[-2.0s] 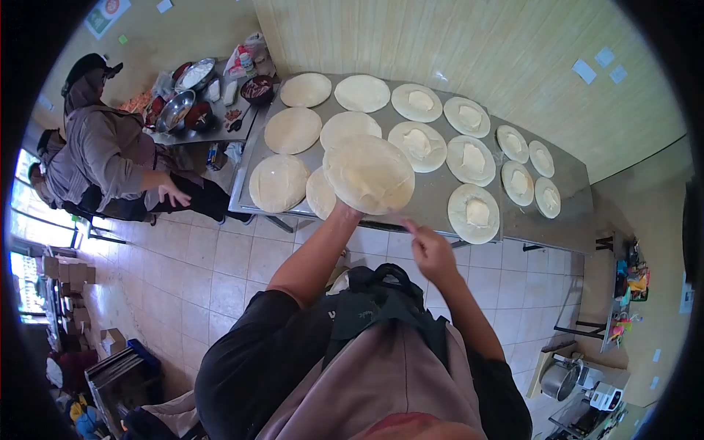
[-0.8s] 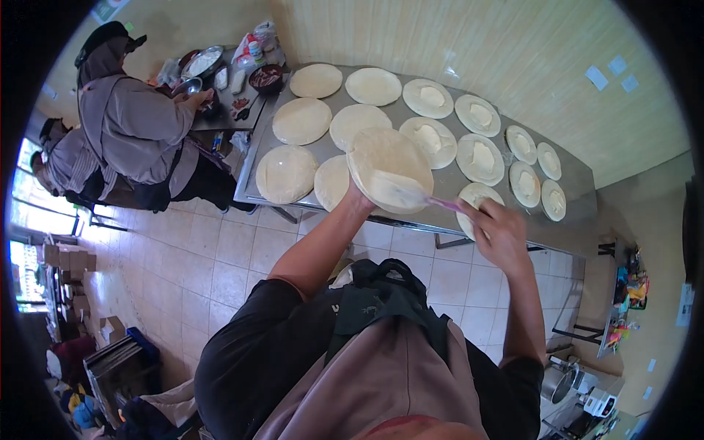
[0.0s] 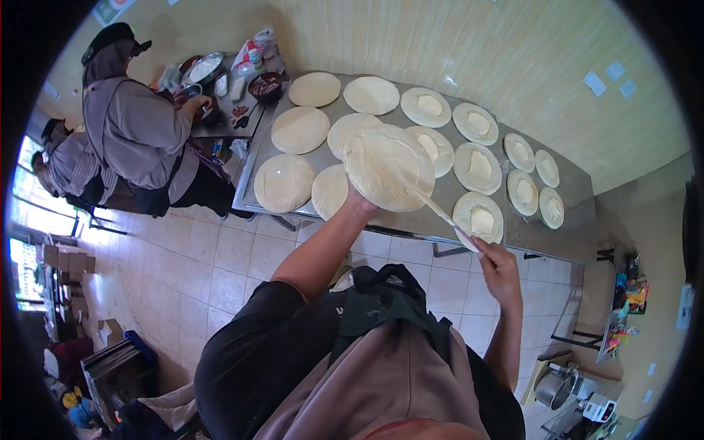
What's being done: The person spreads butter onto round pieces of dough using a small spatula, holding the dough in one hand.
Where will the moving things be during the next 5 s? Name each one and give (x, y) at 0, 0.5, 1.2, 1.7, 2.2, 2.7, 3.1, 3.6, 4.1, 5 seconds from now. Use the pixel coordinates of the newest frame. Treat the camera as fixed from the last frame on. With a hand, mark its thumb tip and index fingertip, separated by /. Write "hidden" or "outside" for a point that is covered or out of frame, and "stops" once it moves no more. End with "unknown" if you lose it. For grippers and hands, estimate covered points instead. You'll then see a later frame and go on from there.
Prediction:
white spatula with purple handle: (449, 221) (413, 176) (418, 194) (446, 172) (458, 173) (465, 194) (445, 237) (445, 154) (498, 209) (455, 198)
round buttered dough: (389, 167) (410, 190) (403, 186) (397, 187) (392, 182) (390, 178) (376, 168) (397, 190) (393, 177) (379, 160)
left hand: (356, 144)/(386, 135) (390, 154)/(424, 161) (375, 156)/(405, 157) (366, 154)/(397, 152) (356, 152)/(392, 147) (356, 153)/(393, 149) (342, 150)/(378, 141) (373, 163)/(409, 157) (362, 156)/(397, 149) (346, 153)/(378, 138)
right hand: (484, 251)/(477, 233) (456, 192)/(440, 178) (461, 217)/(446, 201) (475, 196)/(467, 180) (487, 212)/(480, 193) (485, 226)/(481, 207) (474, 261)/(468, 243) (483, 180)/(471, 163) (518, 243)/(515, 222) (479, 229)/(475, 211)

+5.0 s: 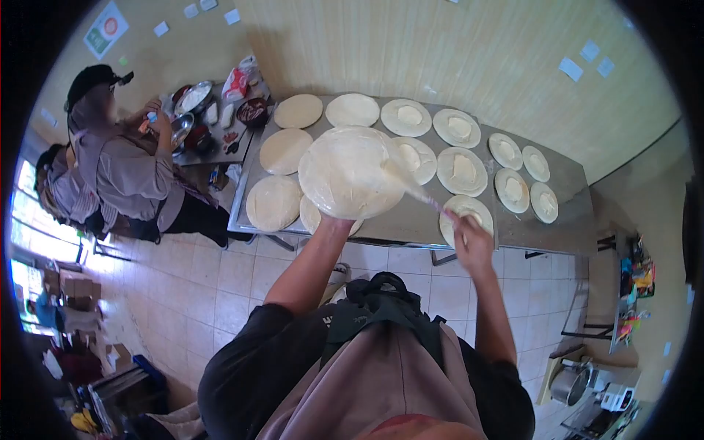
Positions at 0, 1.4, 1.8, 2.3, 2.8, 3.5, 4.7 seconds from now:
white spatula with purple handle: (429, 201) (393, 233) (427, 191) (415, 209) (440, 210) (418, 195) (443, 229)
round buttered dough: (352, 173) (366, 189) (368, 183) (359, 176) (353, 176) (350, 172) (387, 200)
left hand: (319, 169)/(349, 152) (338, 169)/(369, 161) (333, 167)/(364, 157) (328, 164)/(358, 150) (318, 164)/(346, 147) (312, 164)/(343, 147) (359, 175)/(387, 171)
right hand: (457, 229)/(450, 211) (437, 245)/(421, 231) (458, 217)/(449, 202) (439, 243)/(434, 226) (469, 244)/(464, 225) (444, 229)/(438, 210) (446, 259)/(447, 244)

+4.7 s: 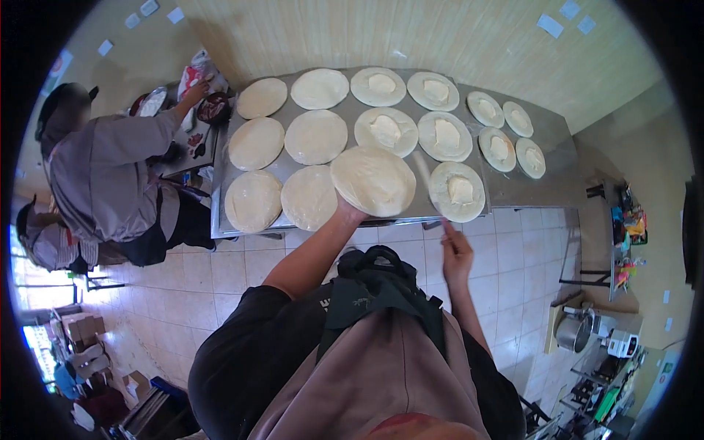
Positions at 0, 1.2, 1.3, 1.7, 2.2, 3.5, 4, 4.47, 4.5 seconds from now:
white spatula with purple handle: (438, 207) (477, 213) (475, 207) (458, 133) (367, 149) (398, 117) (408, 126) (412, 141) (417, 138)
round buttered dough: (373, 180) (389, 203) stops
round buttered dough: (386, 132) (388, 125) (387, 118) (360, 127) (342, 137) (364, 138) (363, 132) stops
left hand: (340, 160)/(370, 151) (374, 122)/(377, 120) (373, 116)/(379, 114) (332, 124)/(356, 112) (315, 130)/(336, 118) (334, 124)/(363, 116) (327, 119)/(355, 108) stops
right hand: (445, 238)/(444, 222) (476, 249)/(481, 237) (475, 242)/(479, 230) (469, 166)/(467, 152) (396, 173)/(386, 159) (418, 146)/(410, 128) (432, 155)/(426, 137) (431, 175)/(422, 160) (437, 170)/(429, 155)

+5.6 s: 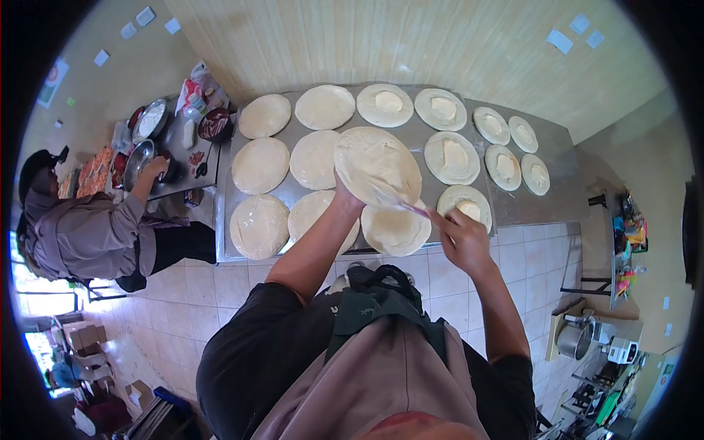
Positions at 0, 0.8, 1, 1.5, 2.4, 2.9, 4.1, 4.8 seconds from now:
white spatula with purple handle: (401, 203) (439, 173) (442, 197) (455, 163) (472, 208) (480, 234) (438, 189) (468, 214)
round buttered dough: (377, 167) (381, 169) (371, 167) (383, 173) (405, 194) (419, 208) (427, 222) hidden
left hand: (342, 146)/(372, 136) (348, 150)/(380, 141) (335, 149)/(366, 136) (348, 156)/(378, 147) (364, 194)/(390, 171) (382, 206)/(412, 182) (395, 213)/(423, 193) unknown
right hand: (444, 230)/(431, 211) (463, 199)/(456, 183) (467, 225)/(461, 210) (480, 200)/(474, 180) (496, 227)/(486, 213) (496, 244)/(485, 233) (475, 201)/(463, 191) (495, 231)/(485, 234)

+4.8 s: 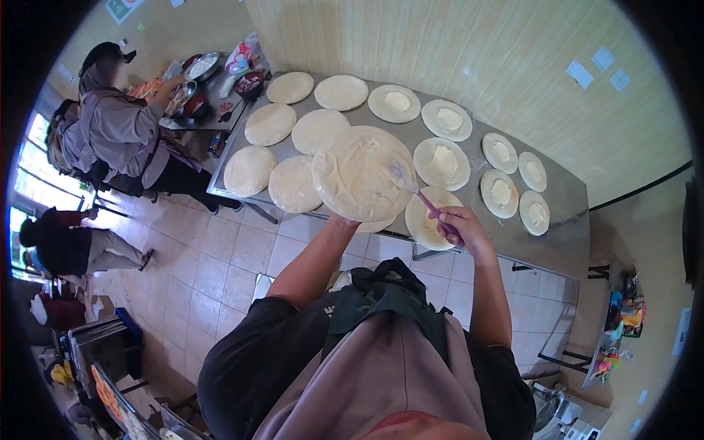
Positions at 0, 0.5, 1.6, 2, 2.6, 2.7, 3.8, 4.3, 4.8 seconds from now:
white spatula with purple handle: (416, 190) (458, 171) (413, 200) (397, 207) (371, 189) (368, 170) (349, 173) (336, 215) (347, 219)
round buttered dough: hidden hidden (337, 159) (347, 156) (368, 174) (371, 179) hidden hidden hidden
right hand: (442, 216)/(433, 218) (474, 199)/(469, 185) (444, 223)/(434, 207) (437, 231)/(427, 210) (421, 203)/(408, 187) (419, 186)/(404, 171) (404, 176)/(390, 171) (389, 222)/(373, 207) (393, 235)/(377, 222)

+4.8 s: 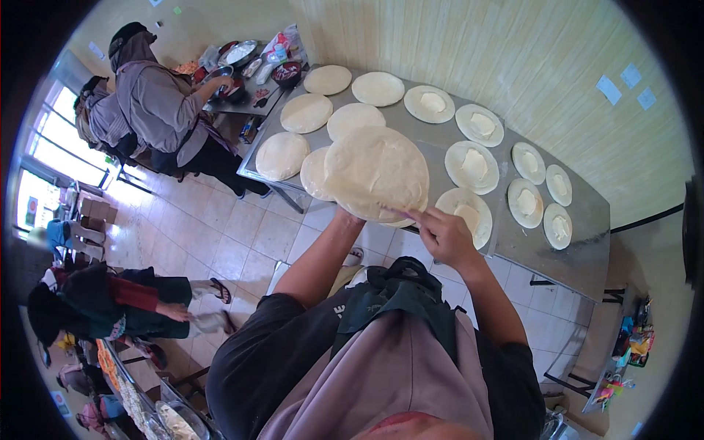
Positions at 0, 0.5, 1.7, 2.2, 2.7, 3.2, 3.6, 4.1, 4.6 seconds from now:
white spatula with purple handle: (380, 206) (393, 198) (404, 221) (461, 199) (411, 152) (451, 204) (460, 211) (476, 208) (467, 194)
round buttered dough: hidden (370, 177) (357, 159) (371, 160) (400, 181) (393, 163) (410, 149) (414, 148) (416, 148)
right hand: (423, 226)/(409, 211) (434, 219)/(423, 205) (437, 242)/(429, 226) (488, 227)/(483, 208) (449, 169)/(440, 158) (462, 233)/(460, 219) (467, 242)/(467, 227) (478, 234)/(480, 224) (468, 221)/(470, 212)

